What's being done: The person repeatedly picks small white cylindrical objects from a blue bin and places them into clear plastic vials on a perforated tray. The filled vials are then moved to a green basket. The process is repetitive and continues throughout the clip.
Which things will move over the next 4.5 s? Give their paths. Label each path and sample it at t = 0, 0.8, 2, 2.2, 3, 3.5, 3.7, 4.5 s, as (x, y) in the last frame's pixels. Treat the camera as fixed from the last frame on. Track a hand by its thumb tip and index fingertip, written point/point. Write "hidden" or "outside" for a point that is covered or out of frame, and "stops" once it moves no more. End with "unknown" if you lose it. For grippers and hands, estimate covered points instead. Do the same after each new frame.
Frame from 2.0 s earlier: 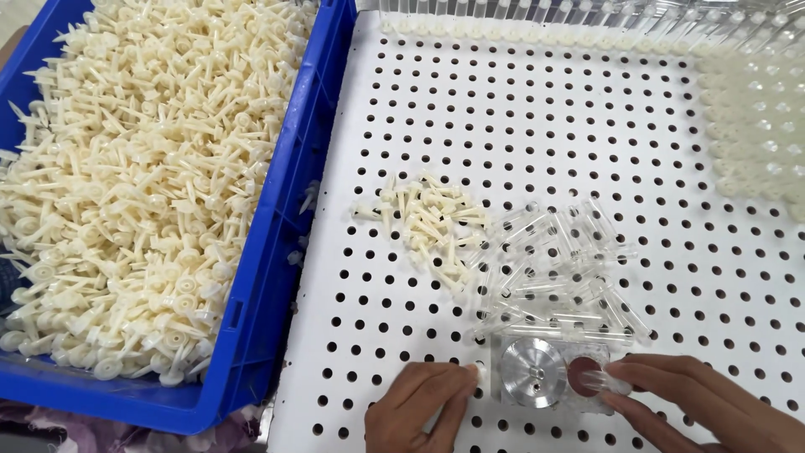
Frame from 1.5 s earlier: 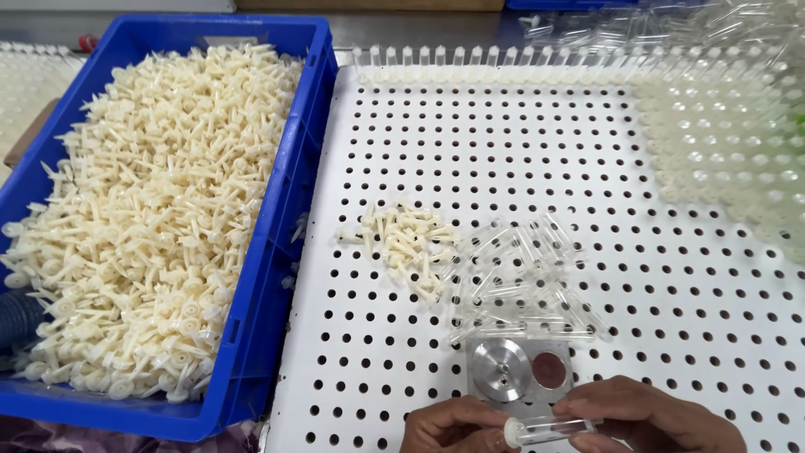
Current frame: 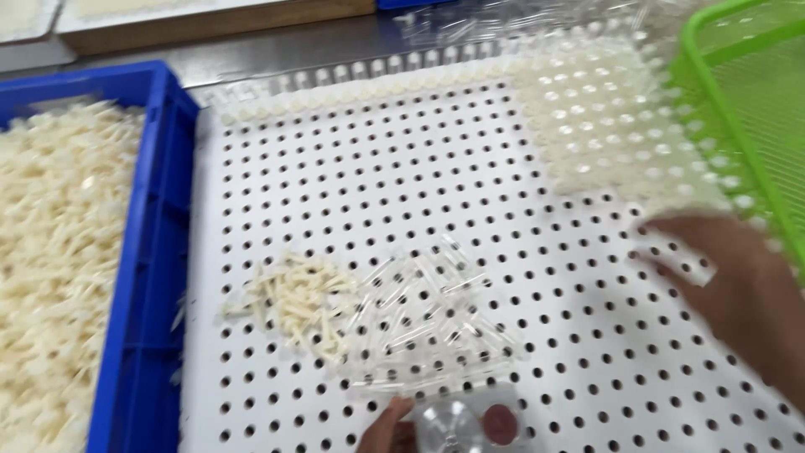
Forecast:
clear plastic vial: hidden (523, 342) (537, 402) (547, 423) (519, 441) (591, 191) hidden hidden
white plastic nozzle cap: hidden (320, 358) (421, 450) outside outside (577, 197) hidden hidden
left hand: (409, 429)/(421, 421) (300, 404)/(320, 365) (373, 448)/(370, 433) outside outside (308, 358)/(295, 314) (307, 357)/(302, 320) (300, 362)/(288, 356)
right hand: (640, 270)/(641, 238) (528, 359)/(526, 338) (545, 415)/(544, 381) (561, 438)/(558, 406) (539, 427)/(538, 426) (601, 200)/(600, 182) (557, 240)/(557, 214) (580, 393)/(575, 356)

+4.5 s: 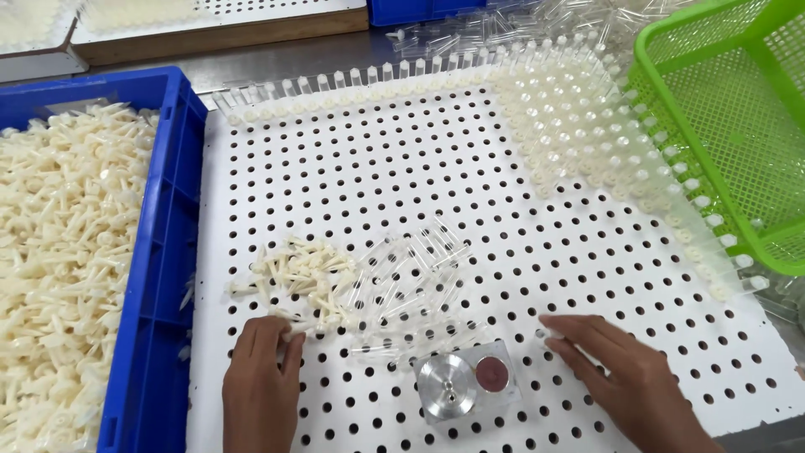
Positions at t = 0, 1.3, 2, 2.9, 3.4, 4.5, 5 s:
clear plastic vial: (538, 333) (498, 418) (596, 215) hidden hidden hidden hidden
white plastic nozzle cap: (293, 326) (458, 437) (578, 219) hidden hidden hidden hidden
clear plastic vial: hidden hidden hidden (452, 250) (542, 322) (506, 404) (499, 419)
white plastic nozzle cap: hidden hidden hidden (294, 326) (337, 394) (431, 433) (466, 433)
left hand: (300, 339)/(289, 333) (445, 440)/(449, 425) (299, 362)/(286, 328) (287, 338)/(285, 321) (336, 400)/(331, 389) (416, 434)/(419, 422) (447, 443)/(449, 425)
right hand: (557, 353)/(552, 321) (524, 417)/(518, 390) (602, 235)/(608, 214) (471, 275)/(452, 240) (558, 343)/(552, 310) (535, 404)/(520, 372) (520, 419)/(519, 400)

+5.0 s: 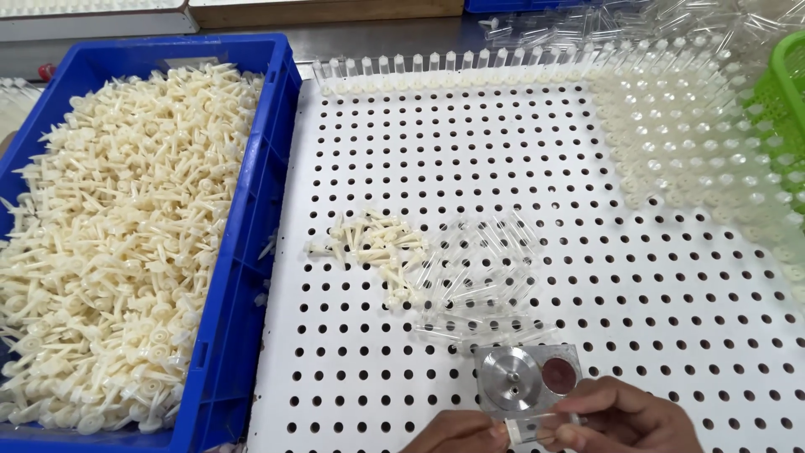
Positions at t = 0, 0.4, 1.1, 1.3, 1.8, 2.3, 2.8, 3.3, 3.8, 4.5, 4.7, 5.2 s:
clear plastic vial: (548, 425) (627, 321) hidden hidden hidden hidden hidden hidden hidden hidden hidden hidden
white plastic nozzle cap: (513, 432) (598, 320) hidden hidden hidden hidden hidden hidden hidden hidden hidden hidden
clear plastic vial: hidden hidden hidden (523, 233) (638, 296) (577, 370) (579, 377) (550, 422) (605, 336) hidden hidden hidden
white plastic nozzle cap: hidden hidden (331, 250) (330, 256) (323, 275) (424, 386) (444, 404) (509, 432) (575, 341) hidden hidden hidden
clear plastic vial: hidden hidden hidden hidden hidden hidden hidden hidden hidden hidden (495, 232) (621, 316)
left hand: (492, 438)/(497, 421) (434, 422)/(433, 400) (330, 263)/(327, 238) (326, 263)/(322, 243) (321, 288)/(320, 272) (422, 393)/(421, 377) (447, 407)/(450, 393) (494, 436)/(495, 422) (445, 381)/(435, 354) (332, 259)/(336, 229) (329, 256)/(328, 230) (351, 364)/(356, 350)
right hand: (571, 429)/(572, 411) (650, 344)/(656, 315) (624, 238)/(626, 214) (535, 233)/(540, 229) (628, 313)/(637, 281) (597, 391)/(585, 356) (598, 396)/(590, 362) (572, 421)/(571, 403) (631, 351)/(636, 333) (573, 239)/(574, 217) (502, 240)/(506, 228) (612, 335)/(617, 302)

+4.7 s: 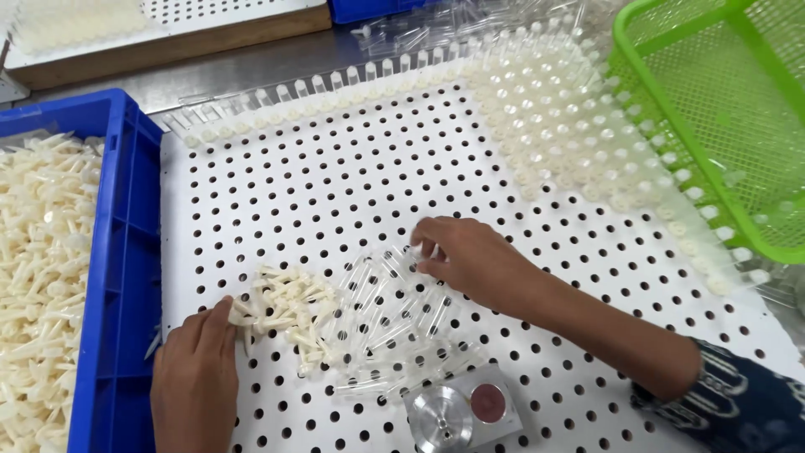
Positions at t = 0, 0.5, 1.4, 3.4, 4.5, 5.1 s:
clear plastic vial: (410, 259) (547, 327) (511, 390) (619, 199) hidden hidden
white plastic nozzle cap: (234, 310) hidden hidden (604, 204) hidden hidden
clear plastic vial: hidden hidden hidden hidden (549, 332) (506, 377)
left hand: (231, 329)/(224, 299) (294, 431)/(296, 414) outside/(345, 443) (287, 433)/(245, 410) (209, 395)/(206, 389) (323, 447)/(319, 431)
right hand: (419, 267)/(422, 251) (542, 350)/(542, 312) (519, 397)/(514, 367) (628, 209)/(633, 199) (546, 349)/(542, 311) (516, 388)/(503, 356)

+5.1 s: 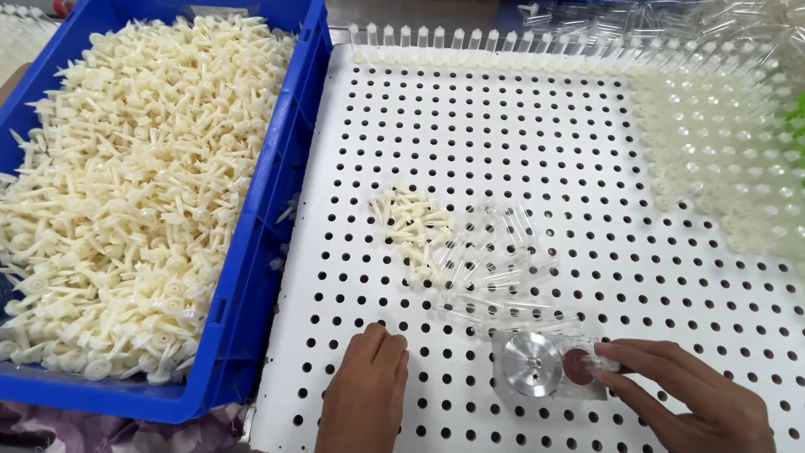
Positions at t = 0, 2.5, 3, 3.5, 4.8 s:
clear plastic vial: hidden hidden (579, 236) (631, 312) (592, 365)
right hand: (607, 377)/(603, 344) (565, 235)/(565, 217) (580, 249)/(579, 230) (642, 326)/(644, 293) (612, 383)/(610, 352)

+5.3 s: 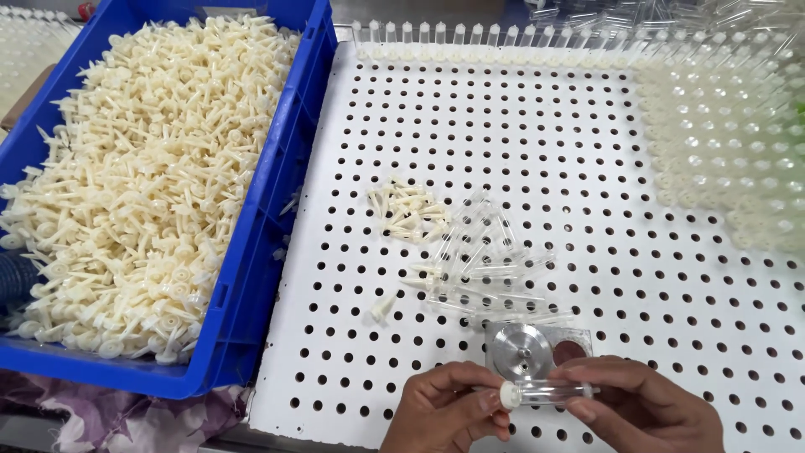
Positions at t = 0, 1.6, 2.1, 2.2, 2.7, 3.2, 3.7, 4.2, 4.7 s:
clear plastic vial: (555, 393) (700, 216) hidden hidden hidden hidden hidden hidden hidden
white plastic nozzle cap: (508, 395) (681, 218) hidden hidden hidden hidden hidden hidden hidden
clear plastic vial: hidden hidden (529, 274) (543, 276) (647, 330) (584, 360) (575, 397) (550, 429) (561, 398)
white plastic nozzle cap: hidden hidden hidden hidden hidden hidden (488, 392) (510, 427) (528, 395)
left hand: (491, 393)/(499, 383) (392, 326)/(382, 299) unknown
right hand: (583, 401)/(581, 374) (709, 234)/(717, 214) (548, 289)/(548, 270) (558, 287)/(554, 268) (657, 346)/(654, 319) (598, 376)/(593, 344) (600, 408)/(601, 381) (586, 437)/(582, 413) (605, 405)/(612, 383)

